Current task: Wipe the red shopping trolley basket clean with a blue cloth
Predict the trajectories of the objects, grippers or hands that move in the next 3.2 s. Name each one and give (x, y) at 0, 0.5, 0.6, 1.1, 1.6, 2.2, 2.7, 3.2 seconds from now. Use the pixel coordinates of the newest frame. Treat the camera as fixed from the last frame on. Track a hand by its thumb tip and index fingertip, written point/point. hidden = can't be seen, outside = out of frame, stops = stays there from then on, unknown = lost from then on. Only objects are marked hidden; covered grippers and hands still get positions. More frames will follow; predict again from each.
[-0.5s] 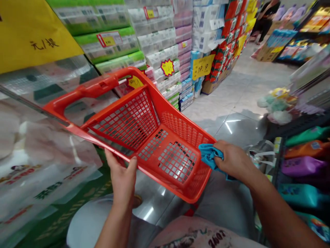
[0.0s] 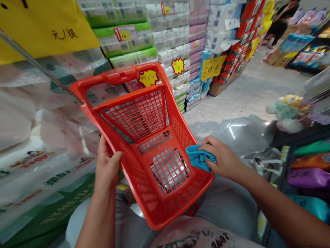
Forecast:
red shopping trolley: (150, 148) (146, 156) (145, 156) (146, 151) (146, 154) (141, 146) stops
blue cloth: (199, 157) (170, 117) (170, 112) (168, 102) (153, 135) (133, 152) (153, 146) (153, 160)
left hand: (125, 151)/(112, 129) (106, 156)/(95, 139) (105, 157)/(94, 140) (110, 154)/(95, 138) (115, 157)/(99, 137) (113, 157)/(98, 140) (118, 156)/(101, 139) (121, 156)/(103, 138)
right hand: (208, 159)/(199, 155) (176, 116)/(170, 113) (176, 115)/(170, 112) (174, 106)/(169, 103) (157, 136)/(155, 137) (137, 152)/(135, 153) (153, 150)/(152, 147) (155, 169)/(152, 164)

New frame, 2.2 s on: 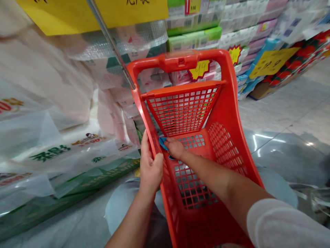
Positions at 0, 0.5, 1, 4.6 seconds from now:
blue cloth: (164, 144) (186, 144) (185, 159) (204, 219)
left hand: (161, 153)/(147, 129) (165, 152)/(150, 129) (168, 154)/(153, 129) unknown
right hand: (169, 146)/(166, 145) (187, 148)/(185, 143) (187, 170)/(183, 162) (190, 200)/(183, 199)

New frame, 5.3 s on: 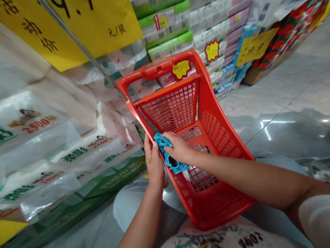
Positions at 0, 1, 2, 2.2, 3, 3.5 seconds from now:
red shopping trolley: (188, 138) (187, 138) (183, 137) (183, 136) (192, 143) (196, 143)
blue cloth: (169, 152) (145, 122) (181, 80) (184, 78) (152, 140) (215, 220)
left hand: (155, 142)/(148, 132) (152, 144)/(145, 135) (153, 144)/(145, 135) (154, 143)/(145, 134) (154, 162)/(151, 149) (187, 191)/(173, 171)
right hand: (168, 152)/(163, 149) (146, 123)/(136, 117) (182, 84)/(175, 84) (184, 88)/(176, 82) (163, 149)/(145, 151) (235, 239)/outside

